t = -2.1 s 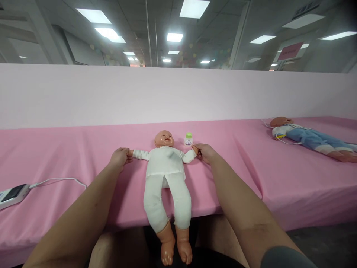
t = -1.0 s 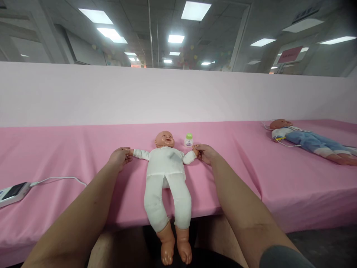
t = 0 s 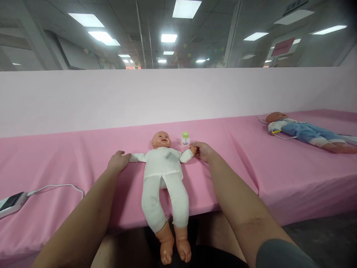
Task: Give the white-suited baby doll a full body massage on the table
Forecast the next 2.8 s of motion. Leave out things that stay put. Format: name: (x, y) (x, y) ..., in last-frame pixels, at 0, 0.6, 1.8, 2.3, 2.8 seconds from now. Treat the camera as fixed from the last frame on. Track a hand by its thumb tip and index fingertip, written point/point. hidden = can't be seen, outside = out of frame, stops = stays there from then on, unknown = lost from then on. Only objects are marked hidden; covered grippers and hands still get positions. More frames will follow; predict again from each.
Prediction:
left hand: (131, 156)/(125, 153) (139, 163)/(137, 158) (116, 217)/(116, 205) unknown

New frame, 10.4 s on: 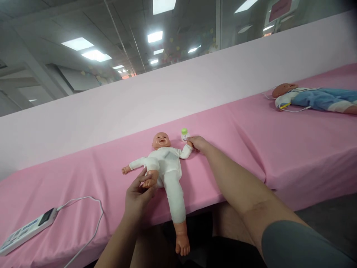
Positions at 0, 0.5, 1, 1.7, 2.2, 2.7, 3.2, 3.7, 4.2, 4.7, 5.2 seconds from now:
baby doll in white suit: (166, 169) (164, 170) (165, 170) (164, 172) (165, 171) (165, 171) (167, 170) (168, 168) (161, 173) stops
left hand: (157, 186)/(152, 177) (138, 233)/(132, 220) (149, 190)/(143, 180) (148, 246)/(148, 232) (135, 250)/(130, 232) (151, 151)/(150, 148) (152, 155)/(153, 153) stops
right hand: (186, 139)/(188, 143) (185, 139)/(189, 143) (185, 139)/(188, 143) (187, 140)/(189, 144) (187, 140)/(189, 144) (191, 141)/(193, 142) (194, 141)/(199, 136) (194, 262)/(199, 215) (179, 204)/(176, 183) (165, 176)/(164, 162) (180, 247)/(169, 233)

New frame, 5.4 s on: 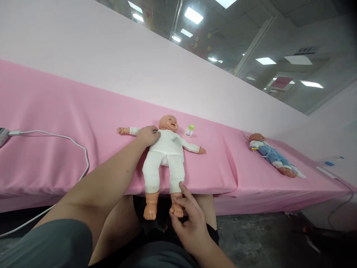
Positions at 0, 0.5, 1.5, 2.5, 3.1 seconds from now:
right hand: (177, 212)/(173, 201) (175, 160)/(174, 151) (183, 191)/(183, 179) (183, 211)/(182, 199) (178, 167)/(178, 157)

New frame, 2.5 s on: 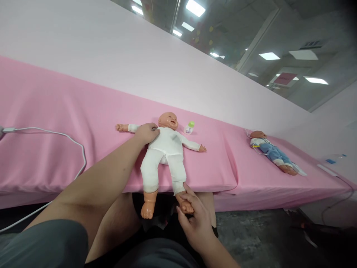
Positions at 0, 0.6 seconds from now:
right hand: (182, 209)/(180, 198) (177, 165)/(177, 155)

